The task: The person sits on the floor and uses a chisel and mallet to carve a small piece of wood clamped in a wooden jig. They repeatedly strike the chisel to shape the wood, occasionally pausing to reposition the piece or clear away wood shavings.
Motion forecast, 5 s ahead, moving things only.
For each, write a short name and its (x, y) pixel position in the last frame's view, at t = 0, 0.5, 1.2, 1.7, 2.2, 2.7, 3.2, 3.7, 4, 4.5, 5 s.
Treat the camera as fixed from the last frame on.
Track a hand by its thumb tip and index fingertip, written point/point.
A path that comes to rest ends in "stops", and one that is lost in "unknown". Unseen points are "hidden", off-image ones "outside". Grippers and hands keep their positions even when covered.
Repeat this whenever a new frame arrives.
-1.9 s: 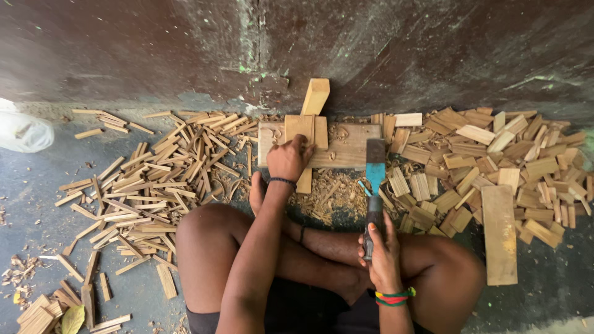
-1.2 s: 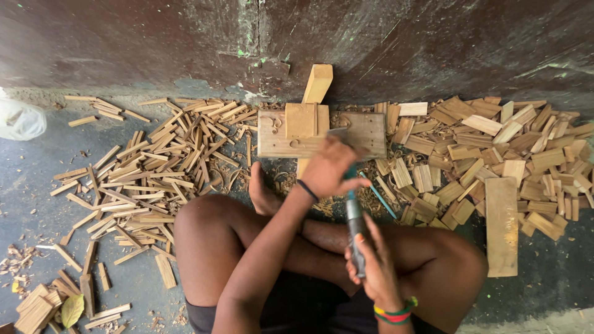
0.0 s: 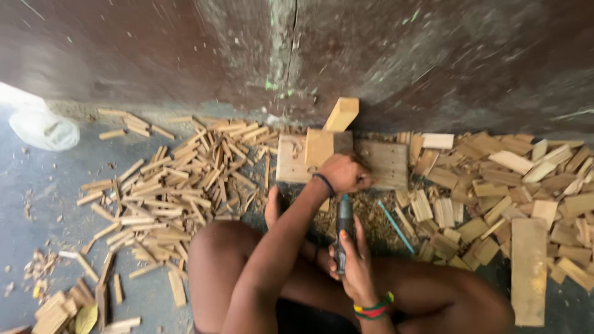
chisel with blue blade and dark handle: (344, 199) (371, 218) (384, 234) (380, 236) (352, 241) (350, 240) (350, 237) (349, 203) (348, 201) (364, 232) (353, 239)
left hand: (368, 183)/(363, 181) (346, 180)/(342, 168) (330, 175)/(330, 158) (330, 169)/(323, 156) (386, 231)/(370, 223) (381, 226)/(365, 220) (381, 220)/(361, 219) (378, 192)/(365, 192) (378, 179)/(362, 179) (397, 220)/(384, 213) (384, 223)/(375, 218)
right hand: (344, 235)/(351, 216) (369, 256)/(378, 232) (379, 267)/(389, 247) (377, 270)/(384, 248) (360, 279)/(364, 253) (358, 277)/(362, 251) (352, 277)/(360, 251) (345, 240)/(354, 221) (350, 233)/(356, 213) (372, 269)/(372, 244) (364, 274)/(364, 250)

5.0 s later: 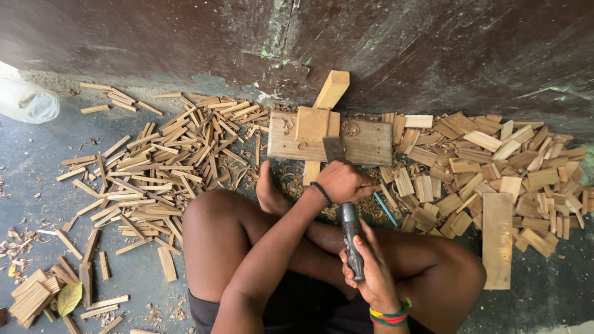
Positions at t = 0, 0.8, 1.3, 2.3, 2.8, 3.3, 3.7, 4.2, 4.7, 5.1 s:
chisel with blue blade and dark handle: (347, 207) (342, 178) (343, 175) (371, 205) (349, 202) (338, 200) (336, 198) (336, 190) (339, 177) (340, 173)
left hand: (377, 190)/(367, 187) (369, 165)/(355, 166) (370, 159)/(362, 156) (318, 143)/(316, 129) (372, 181)/(362, 162) (377, 190)/(351, 185) (377, 189)/(351, 186) (373, 182)/(351, 181) (374, 168)/(359, 166) (377, 162)/(364, 158)
right hand: (359, 238)/(357, 218) (341, 209)/(346, 193) (347, 203)/(349, 188) (370, 235)/(375, 217) (355, 233)/(356, 214) (346, 231)/(346, 213) (340, 228)/(342, 210) (338, 219)/(343, 203) (341, 206)/(344, 190) (342, 200)/(345, 185)

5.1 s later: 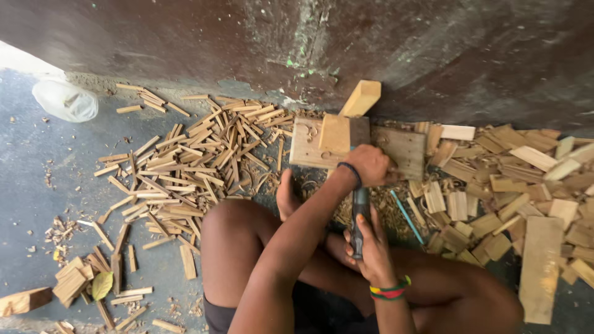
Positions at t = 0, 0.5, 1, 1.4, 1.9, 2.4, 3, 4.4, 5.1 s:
chisel with blue blade and dark handle: (360, 188) (459, 201) (420, 228) (424, 218) (407, 203) (387, 186) (383, 184) (380, 191) (378, 194)
thin wooden strip: (351, 143) (351, 148) (326, 163) outside hidden hidden hidden hidden hidden
left hand: (401, 180)/(387, 173) (343, 159)/(328, 139) (323, 161)/(313, 159) outside outside (156, 206)/(144, 195) (156, 203)/(155, 194) (140, 186)/(131, 177) (168, 168)/(164, 170)
right hand: (359, 219)/(364, 201) (451, 238)/(443, 227) (414, 260)/(417, 244) (391, 238)/(385, 238) (386, 203)/(383, 204) (382, 209)/(382, 208) (378, 208)/(379, 208) (369, 219)/(376, 216) (366, 223)/(372, 219)

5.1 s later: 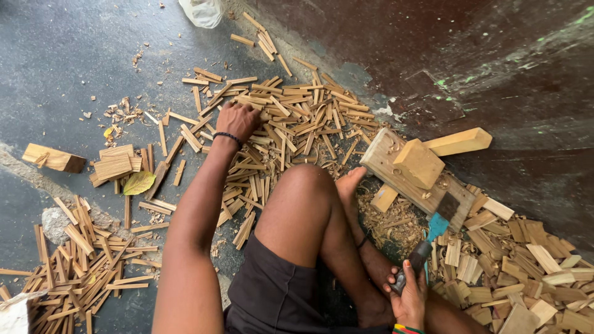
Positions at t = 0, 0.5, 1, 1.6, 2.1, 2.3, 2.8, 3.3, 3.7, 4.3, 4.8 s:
chisel with blue blade and dark handle: (427, 243) (423, 247) (426, 244) (420, 246) (417, 252) (420, 252) (420, 252) (417, 254) stops
thin wooden strip: hidden hidden hidden (285, 107) (402, 143) (428, 166) (424, 169) (425, 175) (431, 176) stops
left hand: (261, 121)/(254, 120) (245, 121)/(245, 112) (281, 121)/(282, 124) (283, 120)/(284, 119) (390, 157)/(382, 144) (418, 178)/(409, 167) (423, 178)/(406, 169) (423, 172)/(412, 158) (396, 183)/(404, 162) (406, 189)/(411, 162) (412, 187)/(409, 161)
right hand: (406, 262)/(408, 261) (401, 267)/(404, 264) (402, 266)/(405, 264) (396, 265)/(399, 265) (394, 271)/(394, 272) (398, 271)/(398, 271) (397, 272)/(397, 270) (394, 275)/(397, 272) (392, 274)/(395, 271) (389, 272)/(394, 266) (391, 273)/(395, 266)

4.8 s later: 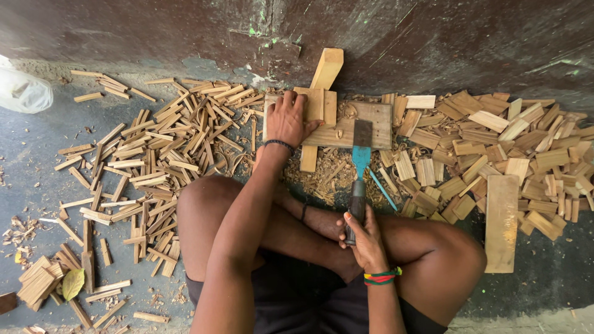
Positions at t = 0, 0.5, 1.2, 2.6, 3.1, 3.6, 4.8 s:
chisel with blue blade and dark handle: (359, 182) (357, 183) (373, 188) (343, 195) (345, 194) (339, 194) (350, 172)
left hand: (321, 124)/(302, 101) (316, 127)/(307, 95) (341, 135)/(326, 85) (367, 182)/(363, 179) (370, 183)/(358, 181) (368, 177)/(360, 176) (387, 165)/(374, 160)
right hand: (346, 215)/(352, 203) (344, 217)/(360, 194) (364, 220)/(382, 198) (355, 224)/(354, 204) (358, 225)/(357, 206) (350, 225)/(353, 205) (355, 207)/(361, 186)

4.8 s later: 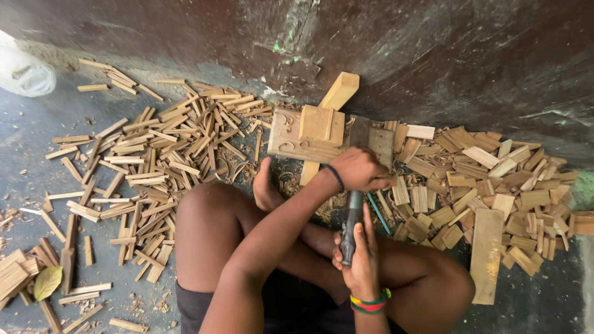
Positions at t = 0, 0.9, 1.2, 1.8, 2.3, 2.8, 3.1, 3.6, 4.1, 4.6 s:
chisel with blue blade and dark handle: (355, 192) (340, 194) (339, 190) (345, 178) (371, 204) (375, 211) (382, 217) (359, 213) (350, 209) (344, 206)
left hand: (392, 189)/(378, 182) (370, 179)/(352, 178) (369, 175)/(355, 174) (365, 171)/(358, 165) (327, 141)/(327, 124) (326, 139)/(322, 130) (327, 139)/(322, 129) (370, 181)/(368, 154) (378, 200)/(363, 195) (371, 192)/(365, 190)
right hand: (360, 226)/(365, 206) (344, 225)/(350, 206) (342, 220)/(349, 201) (349, 208)/(352, 187) (368, 233)/(377, 215) (366, 241)/(384, 221) (376, 246)/(389, 229) (364, 245)/(369, 225) (358, 241)/(357, 221) (350, 238)/(353, 218)

